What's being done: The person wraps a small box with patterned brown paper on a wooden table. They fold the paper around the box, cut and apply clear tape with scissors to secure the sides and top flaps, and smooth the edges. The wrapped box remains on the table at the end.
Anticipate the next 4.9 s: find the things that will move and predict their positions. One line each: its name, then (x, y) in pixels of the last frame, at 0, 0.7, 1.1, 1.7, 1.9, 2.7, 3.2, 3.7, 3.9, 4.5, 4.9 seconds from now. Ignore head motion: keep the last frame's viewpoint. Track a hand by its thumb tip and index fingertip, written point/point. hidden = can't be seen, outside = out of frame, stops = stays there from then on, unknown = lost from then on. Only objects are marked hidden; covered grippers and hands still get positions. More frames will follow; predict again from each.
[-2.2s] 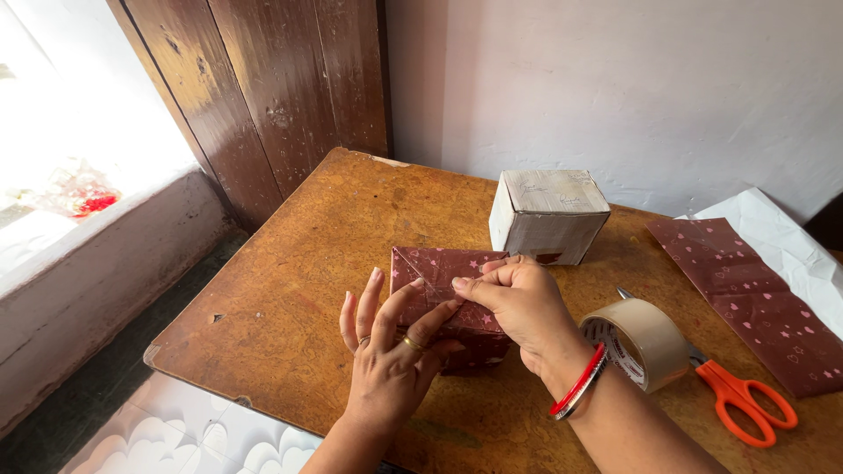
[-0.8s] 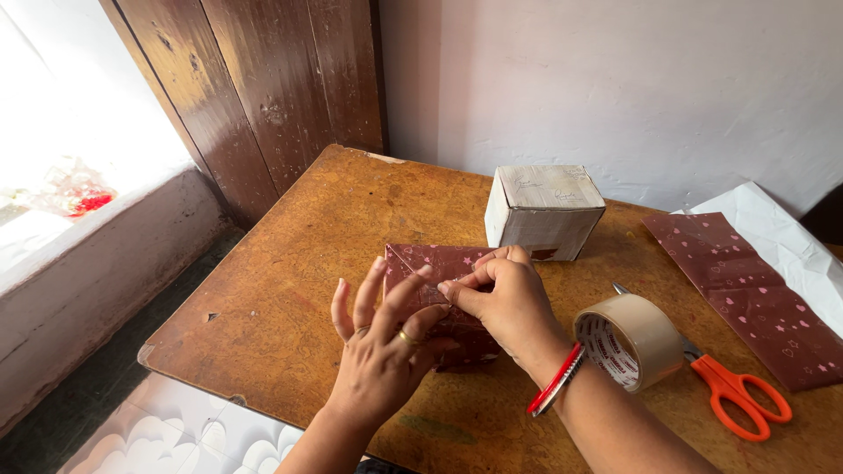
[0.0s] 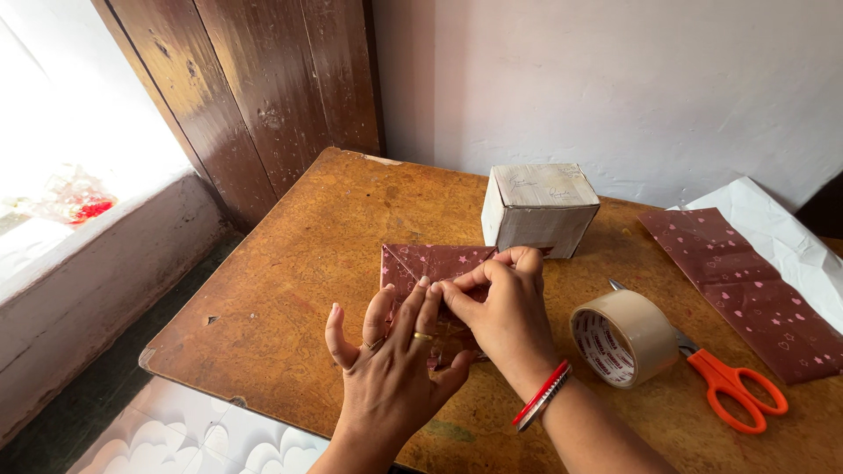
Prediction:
left hand: (470, 356)/(431, 290) (475, 359)/(431, 287) (474, 355)/(449, 286) (491, 359)/(462, 283) (481, 364)/(462, 282) (470, 352)/(454, 291) (466, 351)/(447, 293) (470, 350)/(452, 281) (468, 348)/(449, 285) (471, 349)/(449, 305) (477, 354)/(458, 300)
right hand: (443, 289)/(463, 290) (457, 278)/(504, 272) (472, 276)/(504, 270) (502, 328)/(506, 259) (477, 350)/(487, 259) (471, 348)/(482, 262) (472, 352)/(480, 267) (473, 348)/(478, 266) (474, 349)/(479, 267) (476, 350)/(480, 266) (483, 352)/(485, 265)

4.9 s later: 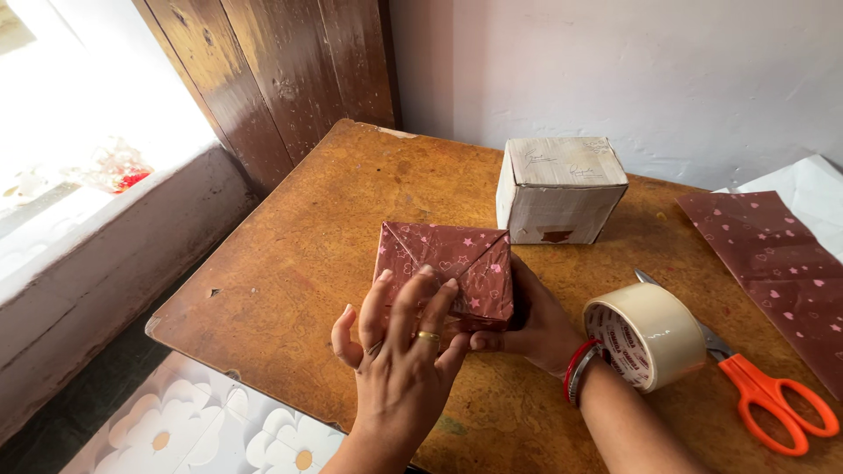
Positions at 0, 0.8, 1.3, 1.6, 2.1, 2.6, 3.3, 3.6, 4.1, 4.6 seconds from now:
small box in patterned brown wrapping paper: (443, 279) (450, 280) (448, 275) (444, 272) (450, 272) (444, 296) (479, 277) (494, 283) (499, 285) (497, 289)
left hand: (469, 344)/(449, 285) (372, 287)/(387, 277) (364, 275)/(380, 275) (379, 289)/(388, 282) (408, 337)/(384, 270) (386, 328)/(344, 258) (480, 339)/(414, 290) (450, 312)/(410, 275) (464, 314)/(412, 244) (426, 290)/(417, 258)
right hand: (476, 342)/(488, 247) (477, 345)/(503, 241) (503, 312)/(517, 251) (474, 356)/(514, 254) (477, 345)/(531, 254) (482, 346)/(528, 273) (506, 330)/(526, 274) (546, 321)/(566, 250) (499, 340)/(600, 248) (544, 337)/(573, 242)

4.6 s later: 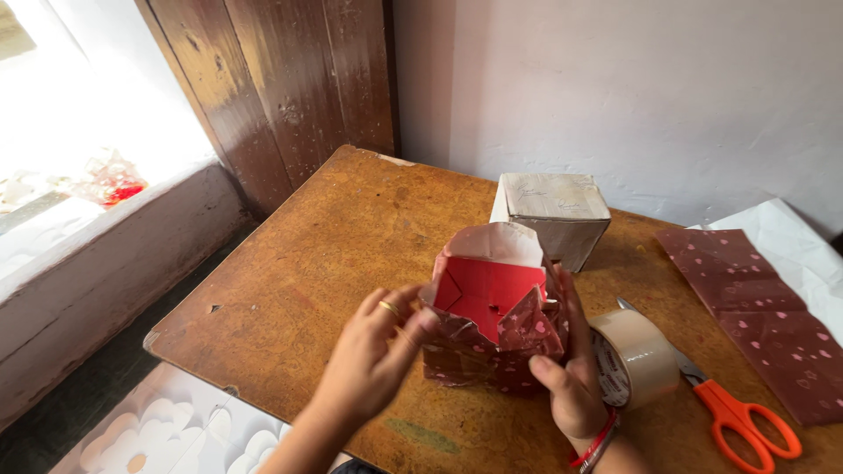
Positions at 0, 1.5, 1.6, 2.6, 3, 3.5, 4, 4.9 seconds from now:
small box in patterned brown wrapping paper: (495, 313) (510, 322) (510, 323) (508, 326) (508, 326) stops
left hand: (431, 312)/(422, 283) (494, 355)/(490, 337) (498, 359)/(484, 338) (507, 349)/(475, 343) (528, 385)/(498, 351) (529, 374)/(510, 351) (526, 364)/(503, 350) (469, 366)/(430, 309)
right hand: (537, 359)/(565, 273) (557, 331)/(564, 332) (551, 322)/(553, 315) (545, 330)/(543, 327) (541, 340)/(533, 335) (580, 352)/(565, 307) (615, 331)/(611, 314) (567, 364)/(577, 317)

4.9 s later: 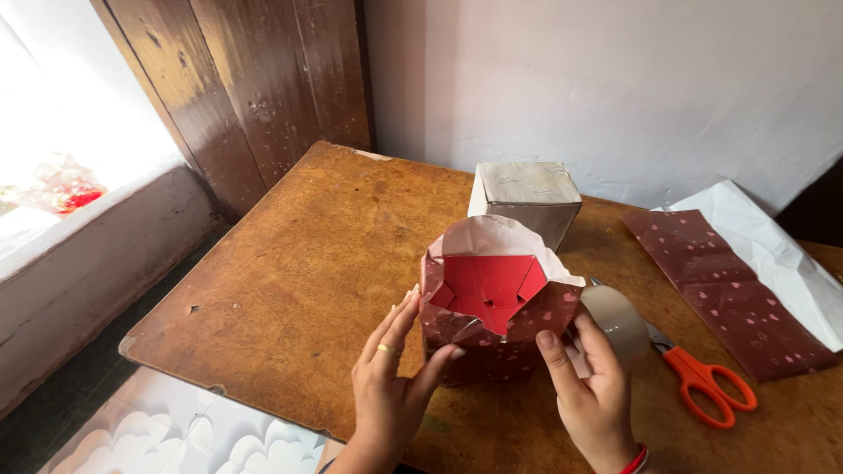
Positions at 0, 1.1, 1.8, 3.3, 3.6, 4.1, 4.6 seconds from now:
small box in patterned brown wrapping paper: (494, 303) (499, 304) (497, 305) (499, 310) (500, 312) (496, 306) (477, 290)
left hand: (454, 347)/(413, 295) (446, 327)/(431, 298) (448, 321)/(444, 310) (459, 331)/(443, 312) (458, 329)/(443, 314) (453, 315)/(442, 316) (444, 313)/(414, 295)
right hand: (546, 339)/(552, 295) (557, 343)/(546, 330) (561, 334)/(559, 313) (558, 334)/(568, 335) (563, 339)/(569, 335) (558, 313)/(559, 318) (529, 304)/(547, 299)

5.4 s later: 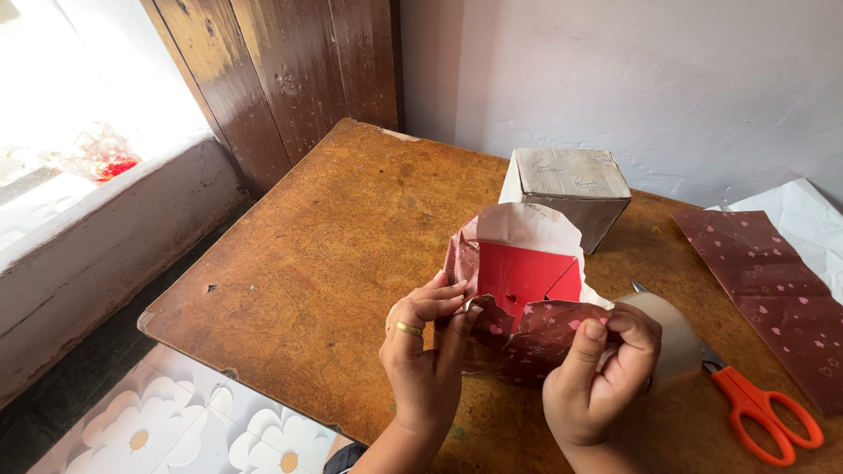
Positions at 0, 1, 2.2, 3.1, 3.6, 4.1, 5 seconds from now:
left hand: (469, 307)/(456, 309) (476, 310)/(464, 316) (473, 323)/(463, 311) (475, 319)/(466, 314) (473, 315)/(451, 303) (465, 314)/(457, 304) (490, 326)/(476, 303)
right hand: (592, 324)/(605, 314) (605, 328)/(623, 324) (571, 337)/(571, 326) (566, 335)/(585, 308) (569, 336)/(583, 316) (562, 335)/(580, 315) (536, 341)/(552, 316)

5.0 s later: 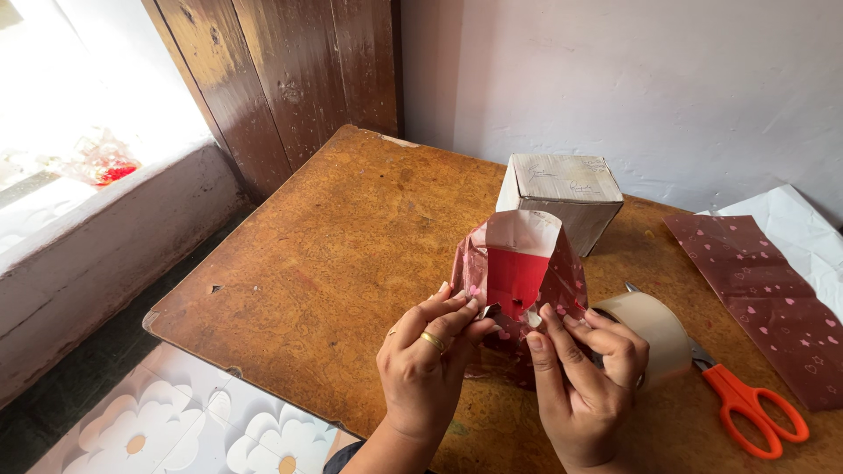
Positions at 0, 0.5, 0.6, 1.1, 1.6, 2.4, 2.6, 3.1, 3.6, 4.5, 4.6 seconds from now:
small box in patterned brown wrapping paper: (518, 300) (516, 301) (516, 301) (518, 301) (517, 302) (453, 269) stops
left hand: (488, 322)/(474, 300) (492, 330)/(477, 303) (498, 335)/(477, 308) (486, 343)/(486, 310) (505, 360)/(486, 312) (494, 335)/(463, 278) stops
right hand: (531, 336)/(546, 311) (528, 339)/(537, 316) (528, 339)/(537, 316) (508, 353)/(533, 321) (506, 356)/(530, 319) (486, 312)/(489, 284) (488, 314)/(488, 287) (490, 320)/(522, 283) (504, 322)/(510, 284) (487, 321)/(531, 288) (489, 330)/(508, 295)

